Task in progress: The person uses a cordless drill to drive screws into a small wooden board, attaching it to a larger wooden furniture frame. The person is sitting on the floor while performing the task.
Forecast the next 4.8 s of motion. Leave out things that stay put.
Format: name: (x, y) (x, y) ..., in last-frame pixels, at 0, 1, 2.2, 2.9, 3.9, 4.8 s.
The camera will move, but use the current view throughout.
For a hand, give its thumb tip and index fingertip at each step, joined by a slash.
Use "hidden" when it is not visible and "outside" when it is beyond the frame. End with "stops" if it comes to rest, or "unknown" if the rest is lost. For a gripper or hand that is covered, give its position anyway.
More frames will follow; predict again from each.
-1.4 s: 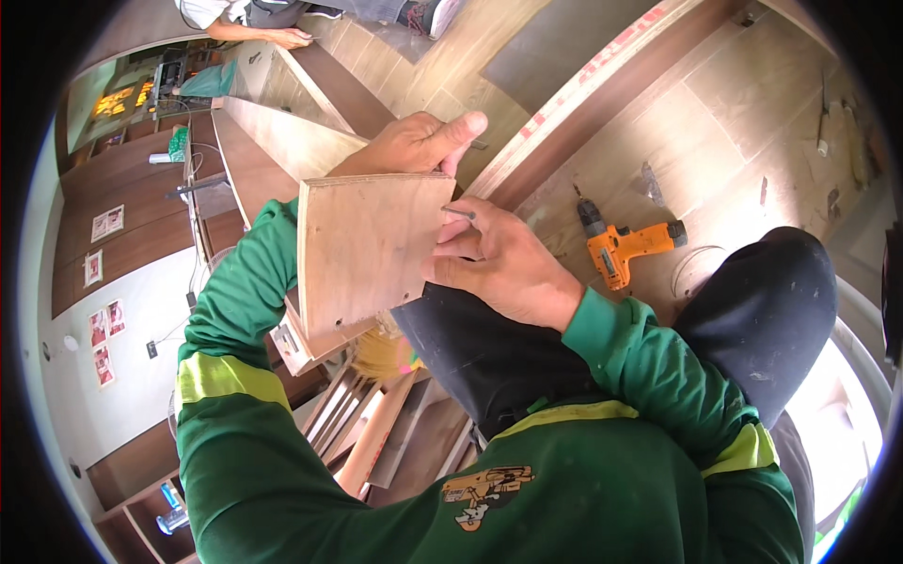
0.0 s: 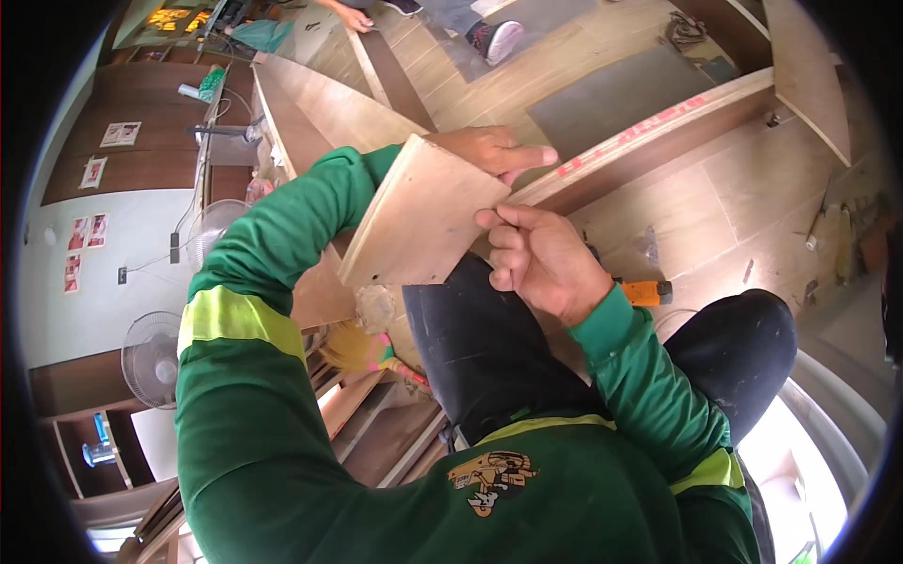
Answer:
orange cordless drill: (638, 292) (593, 287) (628, 340) (651, 308) (673, 303) (639, 303)
metal screw: (490, 210) (503, 223) stops
left hand: (504, 187)/(558, 162) (547, 182)/(512, 185) (511, 193)/(515, 168) (501, 148)/(480, 187) (458, 178)/(472, 168) (489, 163)/(495, 184)
right hand: (508, 202)/(487, 222) (625, 314)/(642, 275) (601, 352)/(603, 339) (587, 359)/(586, 330) (598, 336)/(597, 320) (580, 354)/(586, 319)

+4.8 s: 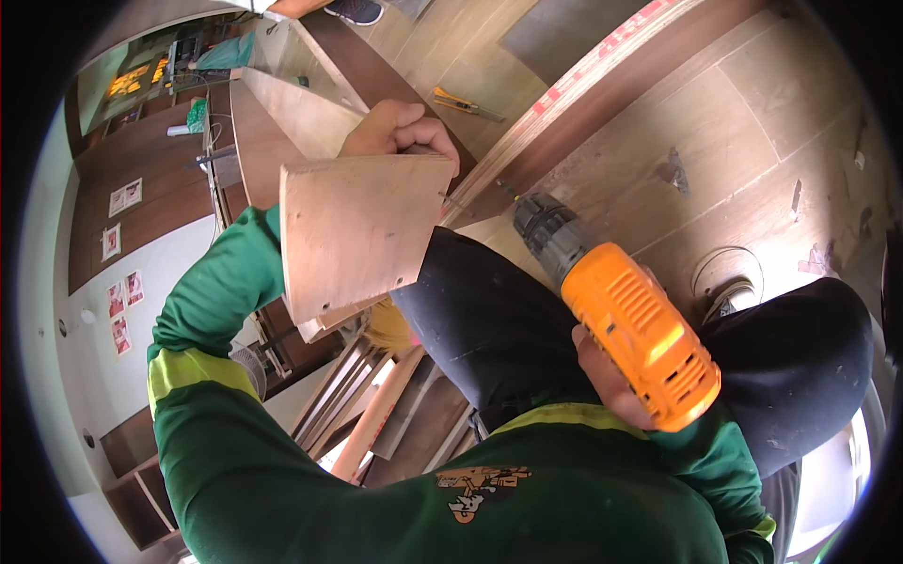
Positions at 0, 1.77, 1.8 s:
left hand: (430, 130)/(447, 151) (429, 99)/(452, 162) (429, 98)/(453, 160)
right hand: (584, 341)/(586, 299) (587, 340)/(580, 333) (589, 340)/(582, 332)

